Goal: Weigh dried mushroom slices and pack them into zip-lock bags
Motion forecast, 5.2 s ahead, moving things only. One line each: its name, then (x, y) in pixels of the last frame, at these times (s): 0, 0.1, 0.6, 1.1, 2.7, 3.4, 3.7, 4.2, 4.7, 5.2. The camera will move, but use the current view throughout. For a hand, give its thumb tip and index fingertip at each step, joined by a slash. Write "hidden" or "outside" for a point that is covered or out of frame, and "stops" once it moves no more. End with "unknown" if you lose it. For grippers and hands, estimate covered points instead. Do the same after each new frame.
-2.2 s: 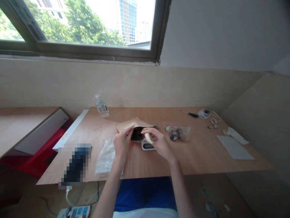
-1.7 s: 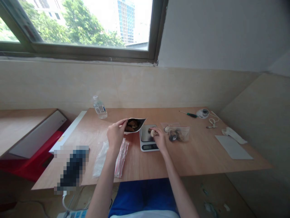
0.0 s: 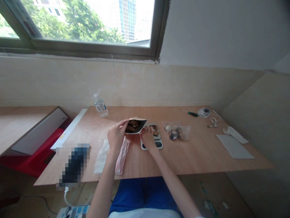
kraft paper pouch with red label: (135, 126) (135, 126) (134, 126) (132, 127) (132, 127) (132, 127) (134, 126) (134, 125) (134, 126) (130, 120)
thin tan mushroom slice: hidden hidden hidden hidden hidden (132, 133) (136, 129) (155, 136) (156, 136) hidden
left hand: (127, 122)/(128, 120) (127, 122)/(128, 120) (129, 125)/(129, 123) (129, 130)/(130, 126) (130, 131)/(130, 128) (129, 127)/(130, 124) (128, 122)/(129, 121) (127, 122)/(129, 121) (128, 122)/(129, 121) (120, 112)/(119, 108)
right hand: (141, 134)/(138, 131) (143, 135)/(141, 132) (135, 135)/(128, 135) (128, 131)/(126, 130) (126, 131)/(123, 129) (141, 134)/(134, 129) (144, 127)/(142, 124) (160, 138)/(156, 137) (162, 143)/(157, 140) (162, 158)/(158, 154)

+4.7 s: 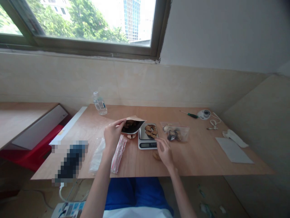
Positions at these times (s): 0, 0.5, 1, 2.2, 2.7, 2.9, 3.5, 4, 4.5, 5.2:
kraft paper pouch with red label: (131, 125) (127, 119) (125, 116) stops
brown dried mushroom slice: (156, 156) (156, 156) (165, 153) stops
pale dried mushroom piece with dark cap: (130, 137) (130, 137) (132, 137) (141, 135) (142, 134) (142, 134) (140, 134) (135, 138) (142, 136) (142, 135)
left hand: (125, 120)/(126, 120) (118, 110)/(117, 106) (131, 136)/(132, 133) (148, 142)/(145, 136) (147, 143)/(145, 140) (143, 135)/(141, 133) (131, 138)/(134, 134) (136, 140)/(137, 134) (144, 137)/(145, 130) (145, 136)/(145, 130)
right hand: (158, 143)/(154, 140) (159, 158)/(155, 154) (164, 156)/(163, 151) (165, 154)/(166, 149) stops

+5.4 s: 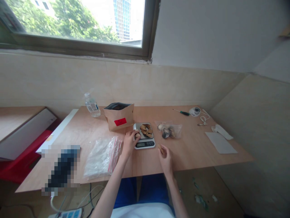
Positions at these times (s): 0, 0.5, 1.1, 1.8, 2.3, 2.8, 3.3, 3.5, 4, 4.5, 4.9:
kraft paper pouch with red label: (120, 117) (120, 117) (120, 117) (124, 125) (120, 116) stops
clear zip-lock bag: hidden hidden hidden hidden hidden (104, 154) (130, 143) (124, 140) (127, 138) (132, 138) (131, 138)
brown dried mushroom slice: (161, 148) (138, 131) (138, 130) (138, 130) (138, 130) (138, 130) (138, 130) (138, 130) hidden hidden hidden
pale dried mushroom piece with dark cap: (137, 136) (126, 139) (169, 147) (171, 147) stops
left hand: (139, 137)/(139, 132) (128, 144)/(127, 138) (121, 125)/(119, 119) (117, 127)/(114, 124) (109, 117)/(101, 109) (111, 149)/(112, 151) (122, 146)/(124, 140) (119, 140)/(120, 135) (125, 136)/(126, 134) (129, 136)/(129, 132) (131, 139)/(130, 134)
right hand: (159, 149)/(161, 145) (138, 134)/(137, 132) (167, 147)/(168, 143) (124, 142)/(123, 129) (132, 163)/(127, 157) (128, 164)/(122, 161) (140, 145)/(137, 148) (144, 142)/(142, 138) (149, 134)/(148, 131) (145, 134)/(145, 134) (135, 136)/(138, 142)

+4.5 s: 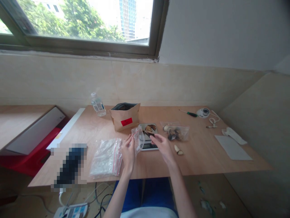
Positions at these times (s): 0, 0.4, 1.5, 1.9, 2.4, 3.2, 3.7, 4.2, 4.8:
clear zip-lock bag: (137, 139) (136, 139) (133, 143) (134, 143) (134, 143) (131, 145) (133, 143) (130, 143) (130, 143)
handful of dried mushroom slices: (150, 129) (150, 129) (148, 131) (152, 133) (153, 134) (146, 143) (135, 133) (131, 143) (131, 142)
left hand: (134, 138)/(134, 133) (136, 140)/(136, 135) (130, 139)/(131, 136) (132, 139)/(133, 137) (132, 139)/(134, 137) (128, 140)/(130, 138) (130, 140)/(132, 141) (127, 139)/(128, 139) (128, 140)/(129, 138)
right hand: (150, 136)/(150, 136) (141, 138)/(144, 144) (146, 133)/(145, 131) (150, 132)/(150, 131) (153, 134)/(151, 133) (145, 143)/(143, 138) (134, 137)/(136, 124) (137, 162)/(133, 154) (137, 129)/(136, 123)

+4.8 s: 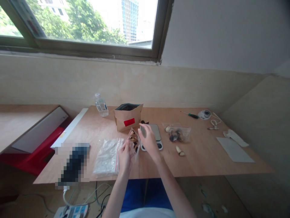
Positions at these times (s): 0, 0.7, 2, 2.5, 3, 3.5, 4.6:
clear zip-lock bag: (133, 143) (135, 140) (138, 146) (148, 144) (144, 154) (146, 155) (143, 155)
handful of dried mushroom slices: (134, 142) (136, 140) (138, 146) (147, 146) (144, 154) (147, 157) (144, 158)
left hand: (131, 139)/(132, 137) (130, 139)/(131, 134) (130, 142)/(132, 137) (140, 146)/(140, 137) (134, 144)/(135, 145) (131, 143)/(132, 148) (132, 144)/(133, 147)

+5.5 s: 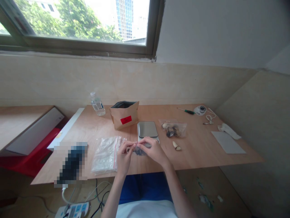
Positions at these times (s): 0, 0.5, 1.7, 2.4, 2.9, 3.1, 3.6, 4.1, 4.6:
right hand: (138, 145)/(138, 146) (137, 143)/(136, 146) (138, 143)/(136, 144) (139, 145)/(138, 146) (140, 144)/(140, 146) (140, 143)/(140, 146) (139, 146)/(138, 148) (141, 145)/(139, 147) (146, 144)/(146, 141)

